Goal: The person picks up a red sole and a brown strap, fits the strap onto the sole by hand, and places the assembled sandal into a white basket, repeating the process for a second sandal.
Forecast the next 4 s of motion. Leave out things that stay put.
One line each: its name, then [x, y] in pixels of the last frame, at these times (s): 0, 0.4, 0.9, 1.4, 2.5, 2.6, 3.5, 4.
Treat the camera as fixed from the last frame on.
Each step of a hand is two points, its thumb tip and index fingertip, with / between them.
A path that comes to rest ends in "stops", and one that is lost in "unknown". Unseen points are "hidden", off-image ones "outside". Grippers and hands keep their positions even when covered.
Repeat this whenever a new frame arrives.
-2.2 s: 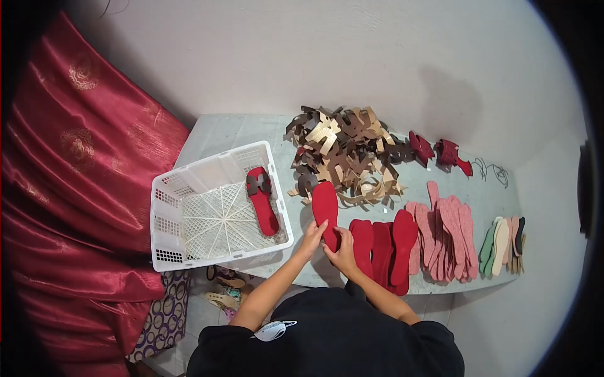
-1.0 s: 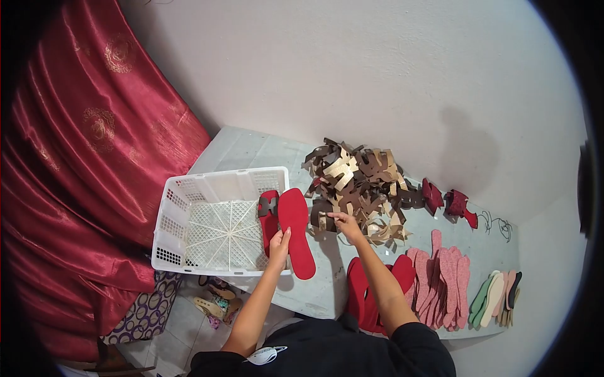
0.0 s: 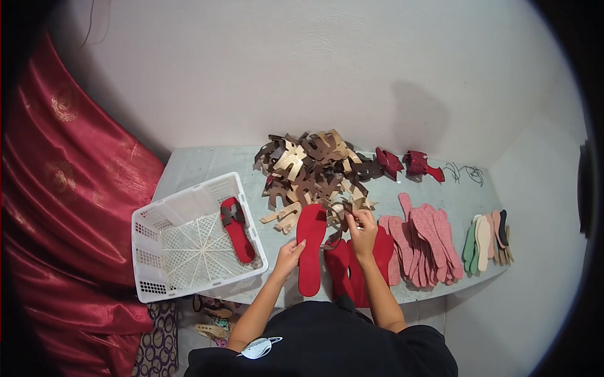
red sole: [311, 248] [320, 257] stops
brown H-shaped strap: [342, 215] [329, 215] [325, 232] stops
left hand: [303, 240]/[309, 240] [319, 243]/[324, 243] [315, 250]/[321, 248] [313, 252]/[318, 248] [317, 252]/[322, 250] [317, 250]/[323, 248] [323, 241]/[326, 243] [319, 241]/[323, 238]
right hand: [350, 215]/[351, 210] [337, 224]/[338, 218] [343, 231]/[343, 223] [337, 261]/[348, 233] [341, 258]/[338, 237] stops

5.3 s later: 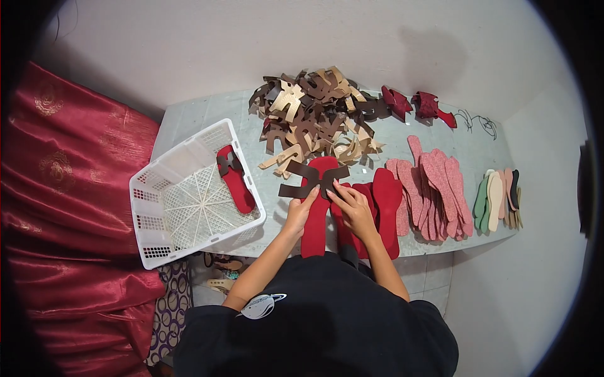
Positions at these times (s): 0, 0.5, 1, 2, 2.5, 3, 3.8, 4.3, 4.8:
red sole: [317, 207] [317, 208] [317, 208] [289, 216] [286, 225] stops
brown H-shaped strap: [318, 181] [318, 181] [317, 181] [300, 209] [297, 215] stops
left hand: [316, 189]/[320, 187] [316, 190]/[319, 185] [312, 190]/[319, 189] [304, 214]/[300, 197] [297, 225]/[300, 210] [300, 226]/[301, 212] [300, 228]/[301, 214] [299, 227]/[301, 213] [301, 226]/[305, 210]
right hand: [343, 210]/[329, 193] [343, 212]/[329, 194] [342, 212]/[327, 194] [339, 219]/[335, 205] [330, 229]/[325, 214] [326, 224]/[317, 220] [313, 217]/[314, 212] [314, 217]/[317, 188] [317, 212]/[315, 190]

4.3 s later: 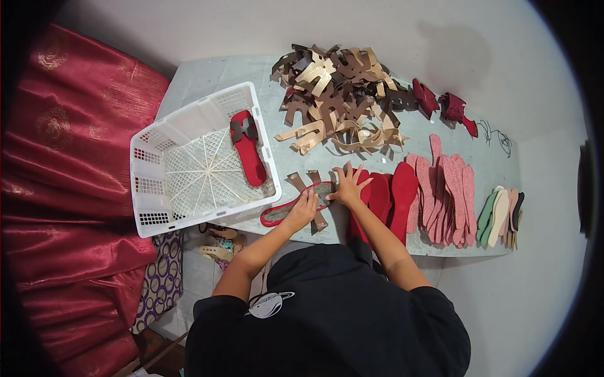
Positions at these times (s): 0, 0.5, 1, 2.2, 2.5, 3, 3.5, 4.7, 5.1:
left hand: [311, 209]/[315, 194] [313, 207]/[320, 192] [314, 207]/[319, 191] [320, 180]/[314, 167] [320, 175]/[314, 172] [324, 186]/[322, 183] [324, 198]/[325, 190] [318, 209]/[322, 190] [318, 208]/[322, 189]
right hand: [328, 200]/[335, 170] [331, 195]/[333, 172] [333, 207]/[325, 194] [332, 206]/[326, 197] [331, 206]/[326, 196] [332, 206]/[326, 197] [335, 211]/[326, 199] [331, 212]/[326, 198] [330, 213]/[327, 197]

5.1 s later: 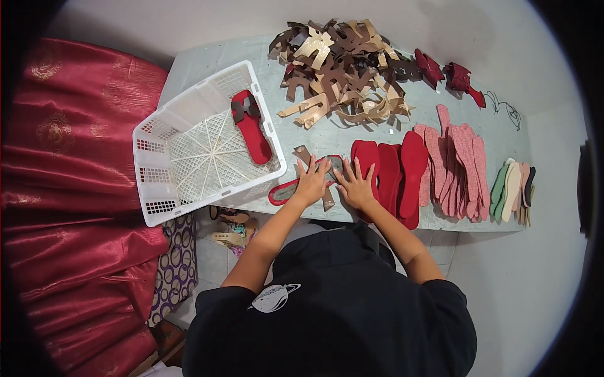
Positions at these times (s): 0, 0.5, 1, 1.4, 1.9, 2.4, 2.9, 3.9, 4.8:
left hand: [327, 182]/[329, 162] [327, 183]/[329, 163] [321, 198]/[325, 178] [325, 210]/[331, 195] [321, 190]/[322, 185] [316, 178]/[313, 176] [316, 178]/[313, 176] [318, 179]/[293, 155] [318, 179]/[312, 153]

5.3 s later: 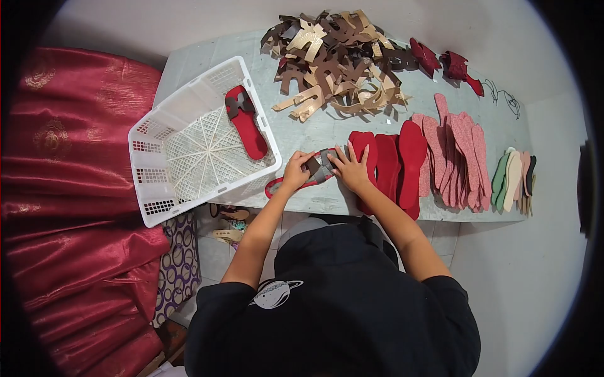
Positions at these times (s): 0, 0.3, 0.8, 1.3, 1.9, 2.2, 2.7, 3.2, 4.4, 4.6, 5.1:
red sole: [303, 173] [303, 174] [302, 175] [302, 175] [302, 175] [303, 175] [302, 174] [303, 175] [305, 184] [301, 182] [254, 150]
brown H-shaped strap: [319, 166] [320, 166] [321, 165] [321, 164] [322, 165] [322, 165] [320, 164] [322, 165] [310, 160] [305, 158] [236, 122]
left hand: [310, 170]/[315, 153] [310, 172]/[314, 153] [312, 174]/[315, 160] [313, 174]/[317, 165] [318, 187]/[317, 169] [323, 186]/[317, 167] [324, 177]/[331, 163] [323, 174]/[332, 158] [317, 164]/[313, 149] [311, 159]/[305, 150] [237, 123]/[229, 111]

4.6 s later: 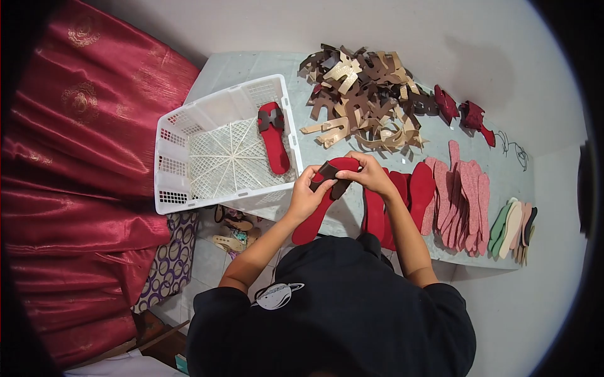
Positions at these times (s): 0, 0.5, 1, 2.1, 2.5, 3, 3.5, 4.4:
red sole: [320, 201] [287, 163] [262, 130] [276, 141] stops
brown H-shaped strap: [329, 179] [282, 136] [260, 108] [273, 119] stops
left hand: [334, 181]/[330, 172] [279, 135]/[273, 123] [251, 105]/[247, 103] [272, 117]/[262, 116] [272, 118]/[260, 113] [270, 117]/[249, 117] [305, 118]/[287, 105] [363, 201]/[358, 196]
right hand: [338, 176]/[340, 168] [328, 142]/[320, 134] [304, 151]/[292, 137] [285, 163]/[282, 143] [285, 160]/[291, 133] [287, 158]/[292, 133] [346, 158]/[360, 137] [367, 221]/[389, 202]

